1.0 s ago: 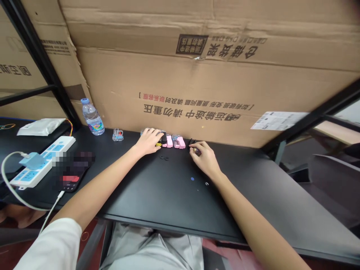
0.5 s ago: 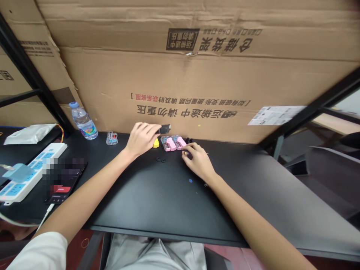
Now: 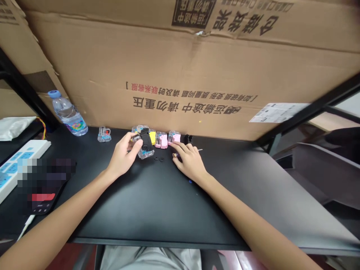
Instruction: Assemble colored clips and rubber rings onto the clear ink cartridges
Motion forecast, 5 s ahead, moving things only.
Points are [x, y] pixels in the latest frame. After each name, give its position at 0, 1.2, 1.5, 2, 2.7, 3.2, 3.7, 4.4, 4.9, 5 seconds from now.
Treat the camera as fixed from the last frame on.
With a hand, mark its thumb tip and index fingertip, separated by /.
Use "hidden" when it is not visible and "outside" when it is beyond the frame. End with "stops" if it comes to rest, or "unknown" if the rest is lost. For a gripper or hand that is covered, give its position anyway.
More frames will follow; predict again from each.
clear ink cartridge: [143, 148] [143, 158] [144, 157] [143, 157] [151, 162] [149, 167] [151, 165] stops
black plastic clip: [146, 140] [147, 150] [154, 152] [153, 154] [165, 167] [164, 171] [165, 175] [165, 172] stops
purple screwdriver: [182, 154] [189, 150] [195, 149] [174, 168] [180, 169] [191, 157] [185, 162] [186, 160] [185, 167] [185, 168]
left hand: [144, 140]/[142, 140] [150, 150]/[149, 151] [150, 152]/[151, 151] [150, 156]/[150, 152] [152, 166]/[153, 160] [160, 177]/[160, 166] [160, 177]/[158, 166] [160, 175]/[157, 168] [160, 174]/[157, 166] [159, 173]/[157, 165]
right hand: [176, 154]/[170, 145] [181, 150]/[176, 140] [186, 147]/[183, 140] [164, 169]/[157, 158] [166, 171]/[165, 167] [191, 150]/[180, 149] [181, 157]/[176, 163] [181, 154]/[175, 162] [179, 163]/[175, 169] [177, 165]/[174, 169]

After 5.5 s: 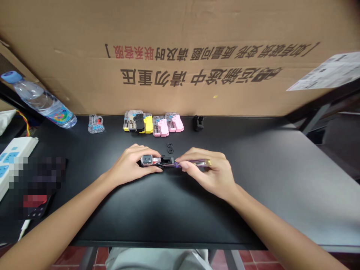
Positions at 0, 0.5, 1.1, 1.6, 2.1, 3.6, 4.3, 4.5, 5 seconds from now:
clear ink cartridge: [149, 160] [135, 145] [135, 145] [152, 152] [153, 158] [159, 161] [153, 152] [155, 154] [157, 157]
black plastic clip: [167, 161] [156, 144] [156, 142] [166, 156] [167, 163] [172, 165] [168, 159] [168, 161] [169, 162]
purple screwdriver: [190, 164] [186, 169] [184, 160] [185, 163] [180, 166] [189, 167] [183, 166] [183, 165] [183, 163]
black rubber ring: hidden [156, 173] [164, 157] hidden hidden hidden hidden hidden hidden
left hand: [163, 170]/[160, 159] [153, 148]/[146, 142] [150, 147]/[145, 141] [160, 161]/[155, 150] [159, 166]/[159, 155] [166, 168]/[165, 160] [162, 159]/[157, 153] [162, 161]/[158, 155] [163, 165]/[160, 156]
right hand: [180, 161]/[176, 165] [177, 166]/[175, 171] [175, 160]/[171, 158] [178, 159]/[168, 155] [169, 165]/[165, 166] [181, 159]/[172, 162] [171, 163]/[167, 162] [173, 162]/[167, 163] [174, 161]/[167, 163]

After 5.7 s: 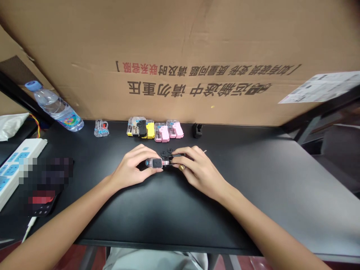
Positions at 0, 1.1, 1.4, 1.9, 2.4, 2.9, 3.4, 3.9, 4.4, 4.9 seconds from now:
clear ink cartridge: [157, 163] [153, 159] [110, 122] [114, 131] [113, 127] [105, 124] stops
clear ink cartridge: [136, 125] [136, 125] [136, 125] [136, 125] [136, 125] [136, 125] [136, 125] [138, 126] [160, 165] [153, 163]
clear ink cartridge: [102, 128] [102, 128] [102, 128] [102, 128] [98, 127] [90, 128] stops
black plastic clip: [172, 161] [195, 130] stops
black plastic clip: [142, 129] [142, 129] [142, 129] [142, 129] [142, 129] [142, 129] [142, 128] [146, 126] [171, 166] [168, 169]
purple screwdriver: [185, 165] [210, 140] [212, 135] [204, 141] [204, 142] [203, 143] [200, 145] [201, 144] [184, 170] [183, 167]
left hand: [162, 169]/[161, 161] [157, 164]/[155, 149] [118, 124]/[112, 111] [118, 132]/[117, 123] [126, 141]/[120, 128] [121, 138]/[110, 124] [134, 137]/[140, 122] [133, 134]/[142, 122] [160, 167]/[165, 160] [157, 168]/[155, 159]
right hand: [179, 162]/[173, 164] [198, 138]/[201, 126] [201, 137]/[203, 125] [195, 142]/[193, 133] [193, 143]/[191, 135] [194, 143]/[192, 135] [191, 144]/[188, 138] [192, 143]/[189, 137] [167, 172]/[164, 157] [169, 173]/[171, 166]

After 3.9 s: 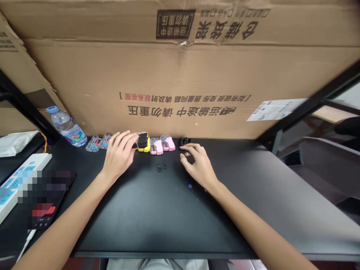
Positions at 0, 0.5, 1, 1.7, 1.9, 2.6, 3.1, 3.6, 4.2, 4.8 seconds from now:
clear ink cartridge: [137, 140] [155, 173] [150, 171] [147, 179] [147, 179] [148, 181] [156, 192] [156, 193] [148, 177] [150, 187]
black plastic clip: [143, 140] [164, 172] [163, 177] [163, 184] [163, 184] [164, 185] [173, 196] [170, 192] [163, 179] [166, 189]
purple screwdriver: [190, 155] [175, 175] [176, 175] [187, 167] [182, 168] [182, 176] [186, 183] [184, 184] [193, 172] [173, 169]
left hand: [132, 147]/[140, 137] [155, 174]/[159, 168] [152, 175]/[151, 168] [158, 191]/[155, 178] [158, 191]/[157, 178] [160, 192]/[161, 180] [167, 204]/[168, 189] [167, 201]/[168, 187] [158, 186]/[159, 170] [160, 196]/[162, 185]
right hand: [182, 155]/[179, 149] [161, 178]/[158, 165] [164, 181]/[165, 175] [188, 157]/[177, 169] [177, 162]/[172, 171] [169, 175]/[172, 179] [167, 179]/[180, 189] [169, 174]/[182, 190] [178, 165]/[187, 179] [164, 168]/[162, 168]

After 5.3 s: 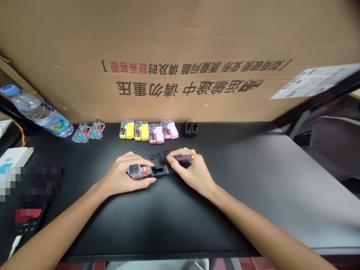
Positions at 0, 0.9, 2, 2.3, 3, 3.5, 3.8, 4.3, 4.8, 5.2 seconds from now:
clear ink cartridge: [139, 172] [142, 178] [145, 179] [145, 179] [121, 150] [128, 144] [147, 158] [150, 167] [154, 172] [154, 172]
black plastic clip: [161, 171] [156, 167] [157, 166] [157, 167] [142, 143] [151, 142] [162, 162] [161, 171] [165, 173] [164, 175]
purple screwdriver: [182, 158] [180, 173] [179, 170] [178, 171] [170, 181] [179, 164] [195, 158] [172, 179] [177, 176] [176, 177]
black rubber ring: hidden hidden hidden hidden [148, 181] [156, 163] hidden hidden hidden hidden
left hand: [154, 177]/[154, 168] [150, 175]/[150, 167] [154, 177]/[151, 167] [154, 179]/[151, 167] [141, 149]/[132, 142] [144, 151]/[136, 141] [152, 167]/[151, 154] [152, 175]/[153, 164] [151, 176]/[158, 170] [153, 177]/[157, 173]
right hand: [169, 156]/[168, 160] [165, 172]/[163, 173] [164, 167]/[165, 177] [162, 169]/[163, 175] [159, 182]/[156, 181] [171, 164]/[166, 161] [185, 154]/[177, 156] [169, 174]/[159, 175] [167, 172]/[161, 166] [166, 170]/[161, 168]

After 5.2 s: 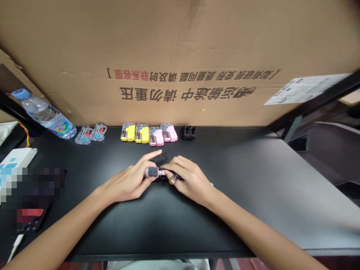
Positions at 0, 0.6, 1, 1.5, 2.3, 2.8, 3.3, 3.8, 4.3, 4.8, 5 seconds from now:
clear ink cartridge: [154, 173] [155, 174] [153, 169] [153, 162] [155, 168] [155, 166] [155, 162] [149, 158] [152, 158] [147, 161] [146, 160]
black plastic clip: [164, 175] hidden hidden hidden hidden hidden hidden [165, 169] [163, 164] [160, 166] [161, 165]
purple screwdriver: [175, 178] [176, 179] [172, 177] [170, 169] [174, 170] [177, 172] [175, 169] [173, 175] [172, 167] [172, 169] [174, 166]
left hand: [153, 177]/[157, 174] [152, 176]/[157, 173] [153, 174]/[156, 169] [153, 172]/[155, 158] [155, 175]/[159, 161] [155, 172]/[160, 160] [153, 169]/[155, 159] [151, 166]/[152, 157] [152, 166]/[154, 158] [153, 164]/[150, 158] [151, 165]/[149, 156]
right hand: [166, 171]/[161, 169] [168, 169]/[162, 170] [167, 167]/[161, 167] [164, 166]/[160, 165] [167, 165]/[161, 165] [168, 164]/[162, 163] [165, 163]/[161, 163] [160, 173]/[158, 167] [161, 168]/[158, 167] stops

